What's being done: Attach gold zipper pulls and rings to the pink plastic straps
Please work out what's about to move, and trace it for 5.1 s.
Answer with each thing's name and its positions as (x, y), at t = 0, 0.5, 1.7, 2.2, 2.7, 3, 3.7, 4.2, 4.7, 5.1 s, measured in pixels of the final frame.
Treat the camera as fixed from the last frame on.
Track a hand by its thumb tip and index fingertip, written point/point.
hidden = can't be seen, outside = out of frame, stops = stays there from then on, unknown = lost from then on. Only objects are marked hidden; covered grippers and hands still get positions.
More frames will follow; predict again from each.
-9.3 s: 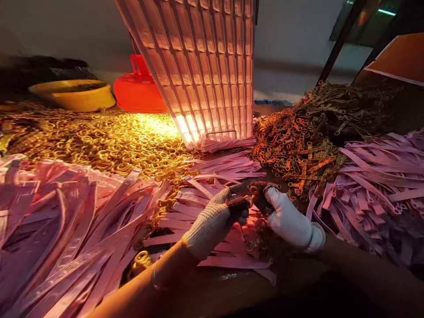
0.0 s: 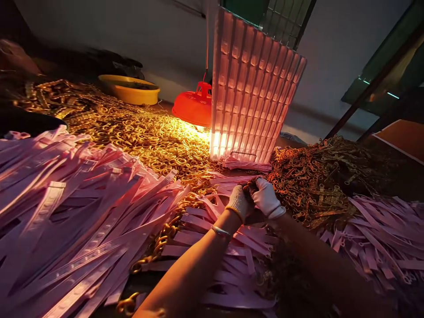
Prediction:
handful of gold rings: (248, 194) (256, 194) (265, 204) (273, 217) (277, 218) (279, 220) (270, 204) (275, 213) (279, 210) (277, 208)
bunch of gold zipper pulls: (254, 187) (269, 183) (276, 196) (296, 207) (295, 207) (296, 206) (306, 205) (296, 207) (291, 209) (301, 209)
left hand: (249, 185)/(249, 185) (260, 183)/(262, 186) (266, 198)/(269, 193) (279, 207)/(280, 205) (287, 207)/(284, 208) (290, 211)/(288, 210) (276, 204)/(278, 199) (285, 206)/(283, 203) (288, 206)/(287, 200) (277, 205)/(280, 194)
right hand: (246, 191)/(248, 189) (261, 185)/(265, 181) (282, 203)/(268, 194) (288, 206)/(288, 202) (288, 204)/(286, 197) (288, 212)/(284, 203) (297, 199)/(298, 196) (289, 208)/(291, 205) (287, 214)/(283, 203) (295, 201)/(295, 200)

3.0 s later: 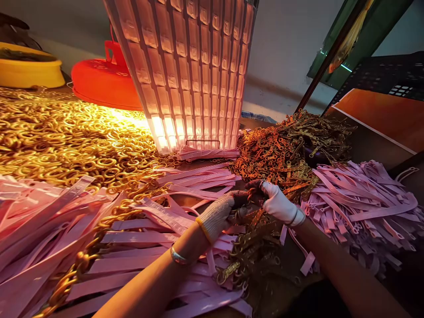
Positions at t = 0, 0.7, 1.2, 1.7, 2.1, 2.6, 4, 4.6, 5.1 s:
handful of gold rings: (241, 210) (233, 194) (237, 203) (241, 199) (239, 197) (236, 205) (239, 208) stops
bunch of gold zipper pulls: (257, 192) (267, 188) (257, 193) (253, 196) (262, 194) (253, 195) (271, 192) (254, 196) (254, 196)
left hand: (252, 197)/(251, 197) (240, 192)/(242, 186) (247, 193)/(246, 190) (249, 193)/(251, 186) (239, 194)/(242, 181) (242, 183)/(248, 191) (246, 192)/(244, 193) (248, 190)/(247, 195) (252, 195)/(247, 202)
right hand: (248, 200)/(244, 191) (256, 185)/(260, 180) (247, 197)/(252, 191) (249, 202)/(244, 191) (254, 187)/(257, 184) (243, 199)/(248, 192) (263, 179)/(265, 179) (259, 201)/(248, 193) (254, 202)/(250, 193)

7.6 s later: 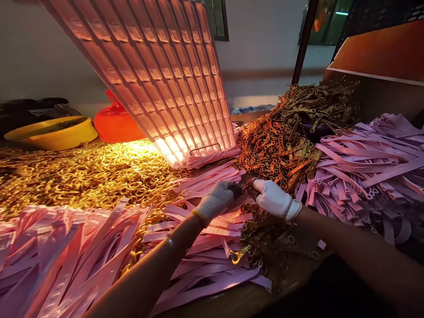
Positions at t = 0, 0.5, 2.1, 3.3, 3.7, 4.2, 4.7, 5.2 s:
left hand: (244, 192)/(242, 197) (233, 208)/(227, 219) (185, 220)/(186, 205) (235, 199)/(234, 204) (234, 200)/(237, 203) (233, 200)/(231, 213) (230, 200)/(230, 213) (231, 196)/(229, 202)
right hand: (257, 196)/(247, 193) (241, 211)/(239, 211) (269, 194)/(267, 196) (226, 205)/(236, 198) (231, 194)/(239, 189) (236, 189)/(234, 190) (245, 207)/(244, 205) (244, 197)/(241, 195)

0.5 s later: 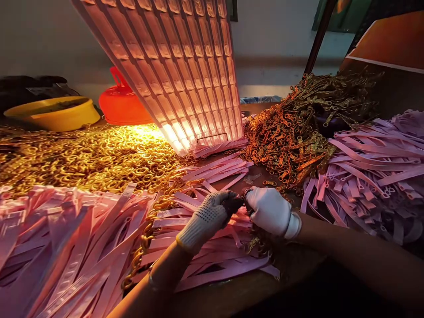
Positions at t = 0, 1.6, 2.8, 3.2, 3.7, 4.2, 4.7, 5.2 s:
left hand: (244, 199)/(237, 209) (197, 208)/(197, 193) (248, 190)/(245, 195) (247, 191)/(248, 194) (245, 190)/(242, 204) (242, 190)/(242, 204) (242, 187)/(239, 192) (237, 196)/(239, 197)
right hand: (251, 202)/(249, 202) (279, 187)/(276, 189) (240, 195)/(248, 189) (245, 185)/(251, 180) (249, 180)/(245, 181) (255, 199)/(254, 197) (255, 189)/(252, 187) (265, 194)/(254, 188)

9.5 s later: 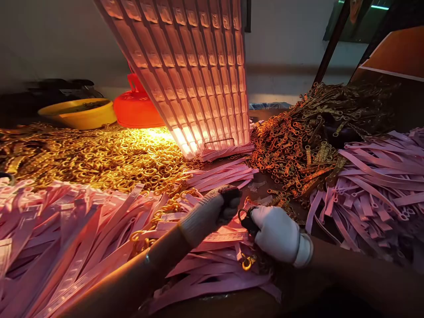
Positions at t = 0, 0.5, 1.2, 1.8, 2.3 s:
gold zipper pull with ring: (244, 216) (263, 181) (265, 184) (245, 214) (240, 220)
left hand: (243, 195)/(237, 201) (260, 175)/(259, 182) (247, 189)/(247, 189) (242, 209)/(230, 222) (235, 228)/(236, 236)
right hand: (257, 220)/(254, 220) (268, 186)/(265, 191) (272, 197)/(262, 190) (253, 217)/(247, 215) (253, 227)/(246, 225)

